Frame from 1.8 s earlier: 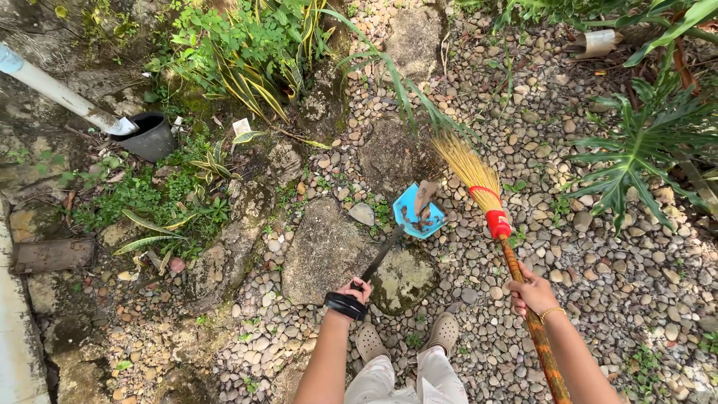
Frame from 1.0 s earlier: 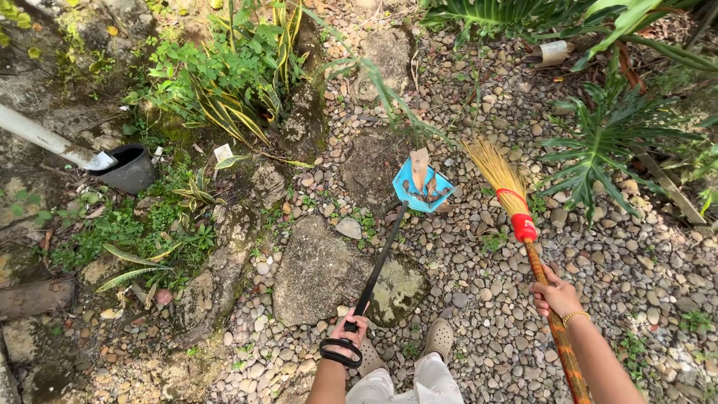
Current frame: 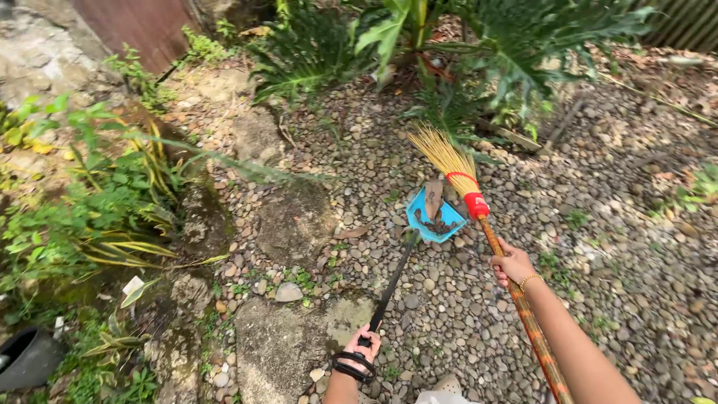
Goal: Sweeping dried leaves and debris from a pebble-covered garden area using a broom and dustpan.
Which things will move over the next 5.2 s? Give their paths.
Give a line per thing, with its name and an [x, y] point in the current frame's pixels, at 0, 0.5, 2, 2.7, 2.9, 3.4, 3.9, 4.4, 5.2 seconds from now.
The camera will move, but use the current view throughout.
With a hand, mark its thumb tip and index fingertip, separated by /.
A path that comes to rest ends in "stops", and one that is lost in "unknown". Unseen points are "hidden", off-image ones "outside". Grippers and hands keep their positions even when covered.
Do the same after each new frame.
straw broom with red collar and patterned handle: [477, 205] [622, 238] outside outside outside outside outside outside outside
blue dustpan with long black handle: [434, 217] [520, 233] outside outside outside outside outside outside outside
broad pale tan dried leaf: [433, 199] [528, 207] outside stops
clump of small brown leaf debris: [436, 226] [520, 242] outside outside outside outside outside hidden hidden
left hand: [365, 326]/[373, 327] [437, 310]/[447, 312] outside outside outside outside outside outside outside
right hand: [490, 265]/[497, 237] [621, 301]/[634, 275] outside outside outside outside outside outside outside

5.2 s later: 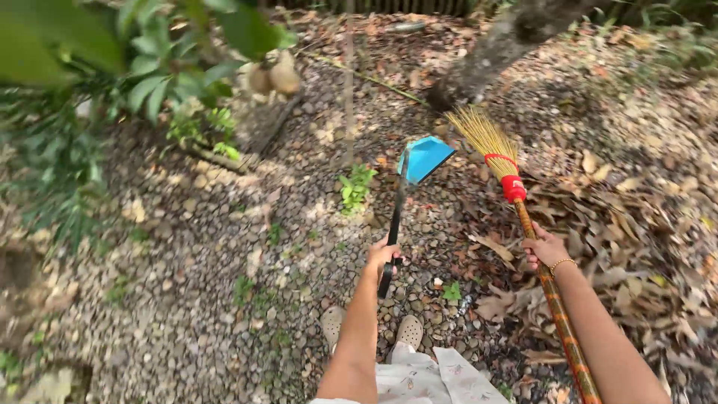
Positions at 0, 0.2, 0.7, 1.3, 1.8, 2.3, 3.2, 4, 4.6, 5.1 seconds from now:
straw broom with red collar and patterned handle: [514, 189] [427, 177] [330, 159] [282, 151] [270, 144] [266, 158] [219, 190] [231, 190] [195, 157] [162, 155]
blue dustpan with long black handle: [423, 159] [330, 180] [250, 210] [189, 221] [183, 224] [153, 202] [157, 219] [149, 219] [144, 220] [168, 229]
broad pale tan dried leaf: [336, 217] [336, 217] [336, 217] [336, 217] [336, 217] [336, 217] [174, 206] [163, 216] [117, 194] [152, 212]
left hand: [399, 250]/[398, 233] [343, 265]/[340, 255] [280, 277]/[274, 274] [220, 261]/[218, 267] [180, 248]/[182, 251] [95, 214]/[126, 209] [119, 217]/[128, 225] [125, 226]/[133, 231] [120, 235]/[145, 222] [197, 253]/[199, 250]
right hand: [522, 245]/[533, 221] [448, 226]/[452, 202] [363, 191]/[359, 173] [313, 167]/[310, 154] [297, 154]/[296, 147] [294, 165]/[291, 158] [261, 190]/[253, 185] [275, 180]/[256, 181] [235, 159]/[220, 153] [204, 161]/[193, 153]

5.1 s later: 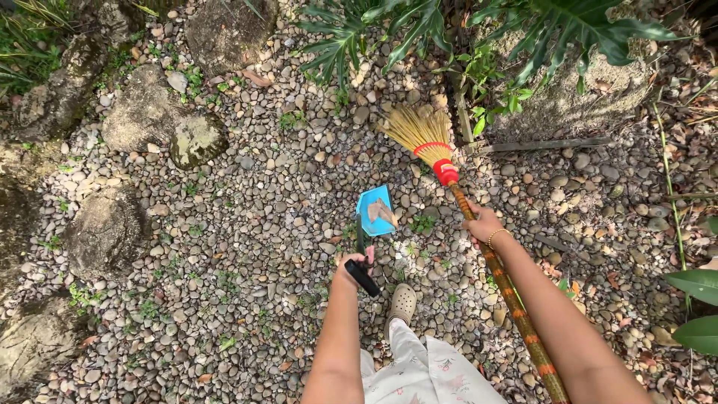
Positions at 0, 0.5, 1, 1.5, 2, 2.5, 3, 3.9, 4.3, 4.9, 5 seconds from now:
straw broom with red collar and patterned handle: [447, 173] [477, 172] [613, 242] outside outside outside outside outside outside [547, 163] [523, 147]
blue dustpan with long black handle: [375, 212] [407, 213] [569, 254] outside outside outside outside outside [581, 262] [410, 180] [390, 173]
broad pale tan dried leaf: [380, 212] [412, 209] [554, 236] [640, 373] outside outside hidden hidden hidden hidden hidden
left hand: [365, 258]/[369, 255] [371, 254]/[363, 263] [456, 282]/[446, 287] [540, 354]/[528, 355] outside outside outside outside [525, 323]/[520, 325] [424, 237]/[424, 240] [412, 228]/[411, 232]
right hand: [462, 227]/[467, 199] [484, 233]/[493, 206] [584, 306]/[610, 281] outside outside outside outside outside [683, 396]/[708, 366] [559, 228]/[562, 195] [542, 208]/[542, 174]

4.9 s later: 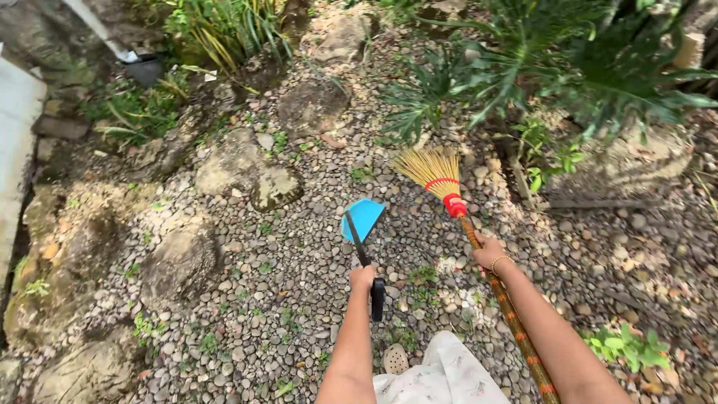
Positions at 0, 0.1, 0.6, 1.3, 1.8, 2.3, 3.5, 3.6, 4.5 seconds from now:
straw broom with red collar and patterned handle: [455, 205] [438, 194] [377, 162] [366, 112] [365, 116] [349, 126] [347, 157] [336, 152] [332, 153]
blue dustpan with long black handle: [361, 221] [347, 215] [318, 193] [300, 135] [293, 136] [289, 146] [272, 124] stops
curved reddish-brown dried leaf: [333, 141] [333, 141] [333, 141] [333, 141] [333, 141] [333, 141] [333, 141] [301, 157] [296, 160]
left hand: [372, 267]/[374, 272] [363, 261]/[364, 265] [329, 210]/[325, 219] [305, 150]/[306, 154] [283, 148]/[282, 146] [274, 155]/[274, 153] [254, 112]/[255, 118] [255, 112]/[257, 120] [251, 120]/[252, 127]
right hand: [469, 255]/[473, 231] [456, 239]/[457, 215] [402, 191]/[397, 177] [385, 134]/[384, 122] [374, 138]/[378, 129] [357, 151]/[362, 141] [360, 173]/[364, 169] [350, 168]/[350, 163] [352, 167]/[350, 160]

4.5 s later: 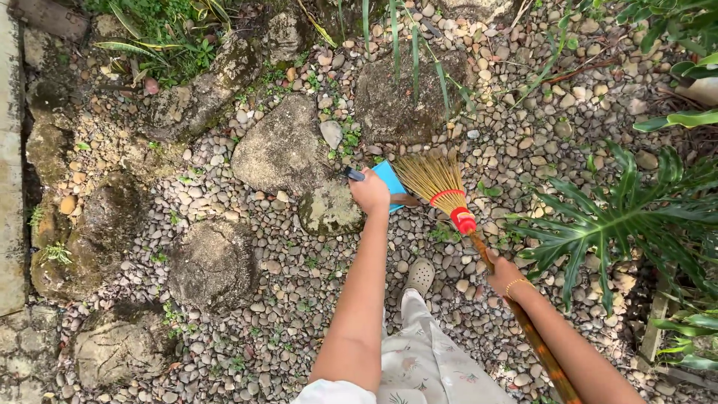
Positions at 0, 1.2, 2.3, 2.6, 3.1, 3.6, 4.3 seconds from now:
straw broom with red collar and patterned handle: [463, 221] [403, 174] [406, 176] [454, 178] [402, 155] [454, 183] [418, 191]
blue dustpan with long black handle: [388, 186] [379, 185] [371, 188] [374, 184] [368, 182] [371, 182] [367, 189]
curved reddish-brown dried leaf: [405, 200] [388, 194] stops
left hand: [363, 168]/[362, 173] [344, 188]/[345, 181] [340, 184]/[325, 179] [339, 182]/[326, 179] [337, 181]/[325, 177] [336, 180]/[323, 175] [342, 179]/[327, 175]
right hand: [493, 278]/[488, 248] [445, 226]/[431, 196] [438, 216]/[429, 196] [499, 225]/[486, 200] [438, 199]/[427, 181] [496, 238]/[484, 210] [446, 240]/[439, 216]

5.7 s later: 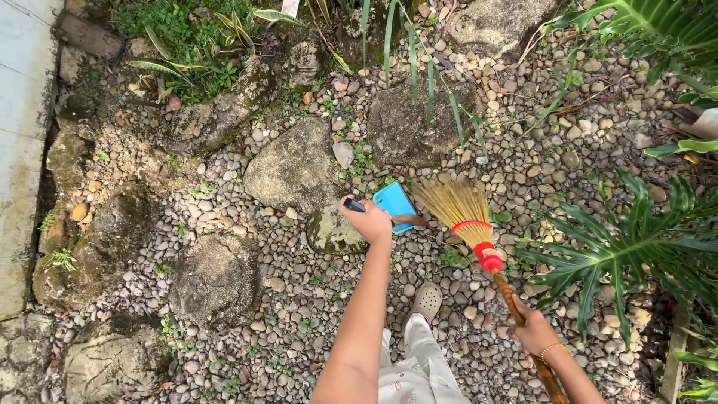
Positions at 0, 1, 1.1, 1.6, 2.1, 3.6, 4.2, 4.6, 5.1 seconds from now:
straw broom with red collar and patterned handle: [488, 258] [461, 220] [449, 218] [483, 240] [470, 189] [493, 244] [527, 259] [524, 243] [482, 236]
right hand: [514, 331]/[515, 295] [481, 285]/[481, 253] [469, 273]/[468, 247] [510, 312]/[505, 275] [494, 241]/[490, 213] [522, 306]/[516, 272] [543, 329]/[540, 294] [544, 319]/[543, 281] [507, 296]/[503, 266]

